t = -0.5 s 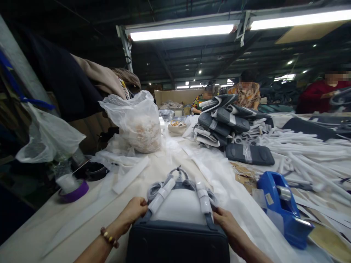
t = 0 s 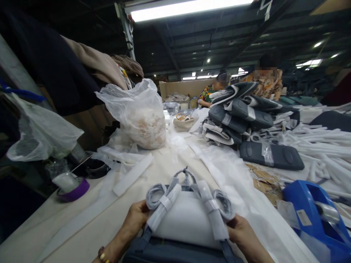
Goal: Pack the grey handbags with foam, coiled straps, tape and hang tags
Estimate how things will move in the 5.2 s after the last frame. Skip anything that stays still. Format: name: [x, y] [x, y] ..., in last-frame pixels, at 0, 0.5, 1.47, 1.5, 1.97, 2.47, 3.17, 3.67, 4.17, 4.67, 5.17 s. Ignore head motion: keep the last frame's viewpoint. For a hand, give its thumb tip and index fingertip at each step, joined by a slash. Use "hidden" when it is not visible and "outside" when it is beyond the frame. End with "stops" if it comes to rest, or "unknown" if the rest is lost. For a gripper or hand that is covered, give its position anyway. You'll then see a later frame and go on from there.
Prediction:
grey handbag with foam-wrapped coiled straps: [185, 230] [185, 223] [184, 230] [184, 231] [187, 237] [185, 236] [186, 243] [186, 248] [188, 240] [187, 238] [183, 237]
left hand: [162, 215]/[160, 210] [161, 190]/[163, 195] [145, 226]/[159, 216] [145, 227]/[159, 216] [154, 213]/[153, 206] [159, 217]/[153, 236] [150, 227]/[158, 227] [139, 258]/[146, 247] [149, 257]/[151, 241] [159, 233]/[154, 234] [166, 215]/[158, 192]
right hand: [217, 227]/[216, 224] [212, 205]/[210, 204] [216, 229]/[205, 216] [214, 229]/[204, 216] [204, 225]/[203, 216] unknown

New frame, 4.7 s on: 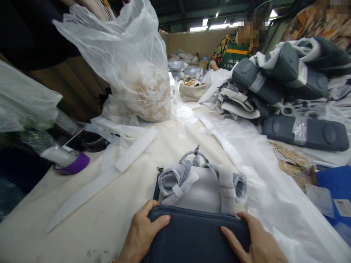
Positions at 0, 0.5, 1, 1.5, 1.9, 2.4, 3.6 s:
grey handbag with foam-wrapped coiled straps: [199, 218] [197, 223] [198, 230] [196, 226] [198, 225] [193, 220] [190, 217]
left hand: [169, 215]/[162, 213] [176, 197]/[165, 173] [183, 202]/[182, 174] [173, 176]/[172, 172] [199, 202]/[207, 206] [203, 200]/[212, 187] [190, 200]/[199, 180]

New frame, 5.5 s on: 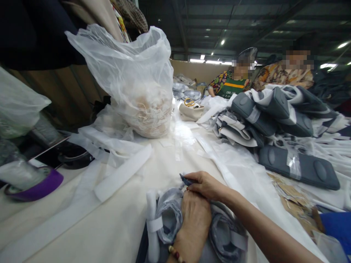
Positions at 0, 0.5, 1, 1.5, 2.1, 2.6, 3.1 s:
grey handbag with foam-wrapped coiled straps: [195, 237] [194, 224] [193, 212] [187, 223] [187, 214] [187, 215] [193, 203]
thin white foam strip: hidden hidden hidden hidden [285, 221] [295, 218] [269, 240]

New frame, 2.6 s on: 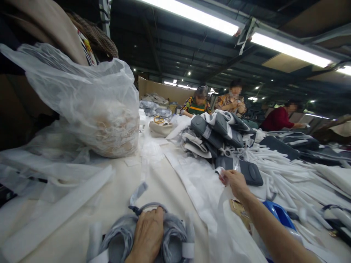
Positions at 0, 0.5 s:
grey handbag with foam-wrapped coiled straps: [144, 243] [153, 225]
thin white foam strip: [233, 216] [212, 243]
right hand: [220, 169]/[220, 174] [212, 235]/[205, 228]

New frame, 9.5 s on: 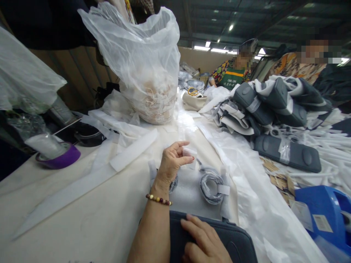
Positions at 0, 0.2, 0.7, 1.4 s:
thin white foam strip: [188, 155] [191, 157] [188, 192] [193, 214]
left hand: [195, 159]/[190, 144] [199, 160]/[194, 145] [183, 214]/[182, 189] [182, 249]/[188, 225]

